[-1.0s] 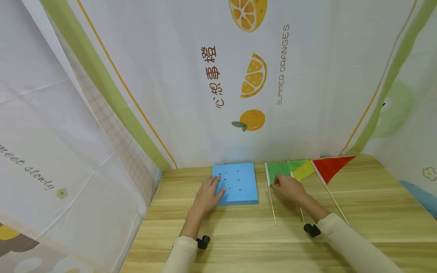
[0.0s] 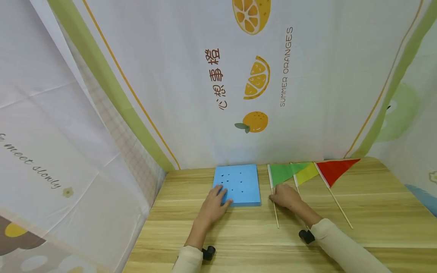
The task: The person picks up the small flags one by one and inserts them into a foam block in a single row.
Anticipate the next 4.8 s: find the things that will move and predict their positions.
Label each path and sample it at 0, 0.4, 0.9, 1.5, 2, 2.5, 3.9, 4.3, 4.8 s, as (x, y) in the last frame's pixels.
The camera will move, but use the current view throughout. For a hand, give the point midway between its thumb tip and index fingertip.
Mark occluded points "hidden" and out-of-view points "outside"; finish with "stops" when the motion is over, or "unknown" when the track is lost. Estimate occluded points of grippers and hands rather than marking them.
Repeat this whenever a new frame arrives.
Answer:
green triangular flag on a stick: (279, 174) (277, 174) (277, 173) (276, 168) (272, 153) (264, 139) (255, 129) (250, 128) (245, 128)
right hand: (272, 199) (274, 200) (275, 200) (273, 194) (269, 183) (262, 172) (247, 157) (243, 155) (239, 154)

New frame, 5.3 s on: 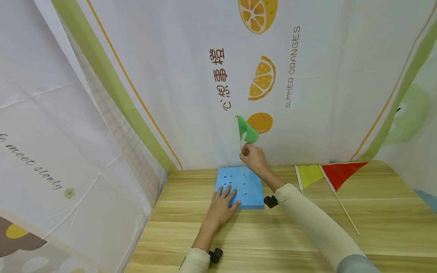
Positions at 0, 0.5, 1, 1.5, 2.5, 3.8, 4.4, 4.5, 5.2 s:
green triangular flag on a stick: (246, 130) (246, 134) (244, 139) (245, 138) (244, 147) stops
right hand: (238, 155) (238, 156) (238, 160) (239, 160) (269, 165) (302, 187) (304, 200) stops

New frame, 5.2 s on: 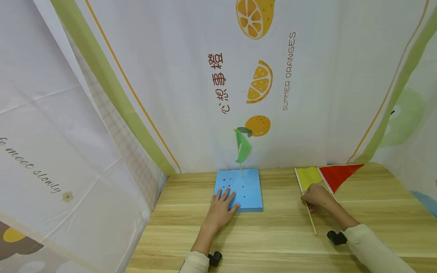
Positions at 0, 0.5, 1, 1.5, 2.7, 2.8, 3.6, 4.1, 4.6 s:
yellow triangular flag on a stick: (307, 177) (306, 176) (303, 173) (302, 167) (298, 144) (298, 142) (293, 136) (280, 145) (276, 142)
right hand: (304, 204) (304, 203) (300, 198) (298, 192) (292, 178) (291, 177) (283, 169) (276, 166) (267, 164)

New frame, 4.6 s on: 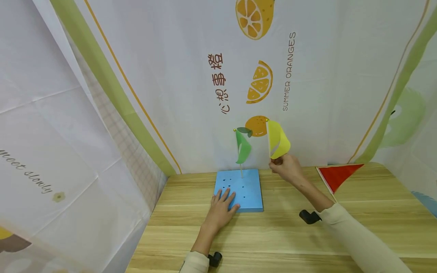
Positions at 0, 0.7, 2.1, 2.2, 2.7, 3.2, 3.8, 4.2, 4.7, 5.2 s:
yellow triangular flag on a stick: (277, 142) (266, 142) (247, 145) (247, 145) (246, 146) (245, 148) (243, 152) (244, 151) (245, 154) (245, 155)
right hand: (268, 164) (258, 163) (240, 163) (239, 163) (238, 163) (236, 165) (236, 168) stops

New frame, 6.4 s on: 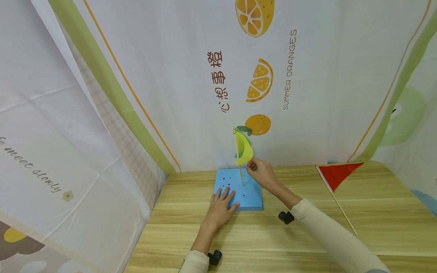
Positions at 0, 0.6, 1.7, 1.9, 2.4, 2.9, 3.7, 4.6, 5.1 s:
red triangular flag on a stick: (335, 174) (335, 174) (335, 174) (335, 174) (335, 176) (337, 175) (339, 172) (331, 157) (331, 148)
right hand: (244, 169) (279, 167) (332, 194) (332, 201) (336, 208) (339, 210) (337, 205) (328, 194) (324, 190)

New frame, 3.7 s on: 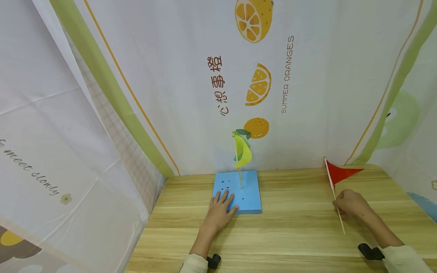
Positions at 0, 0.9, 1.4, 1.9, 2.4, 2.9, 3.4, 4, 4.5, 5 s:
red triangular flag on a stick: (337, 174) (329, 159) (328, 150) (323, 145) (312, 143) (296, 146) (286, 144) (276, 144) (270, 144) (264, 145)
right hand: (336, 207) (327, 196) (322, 192) (314, 187) (303, 182) (287, 178) (277, 176) (266, 175) (260, 174) (254, 175)

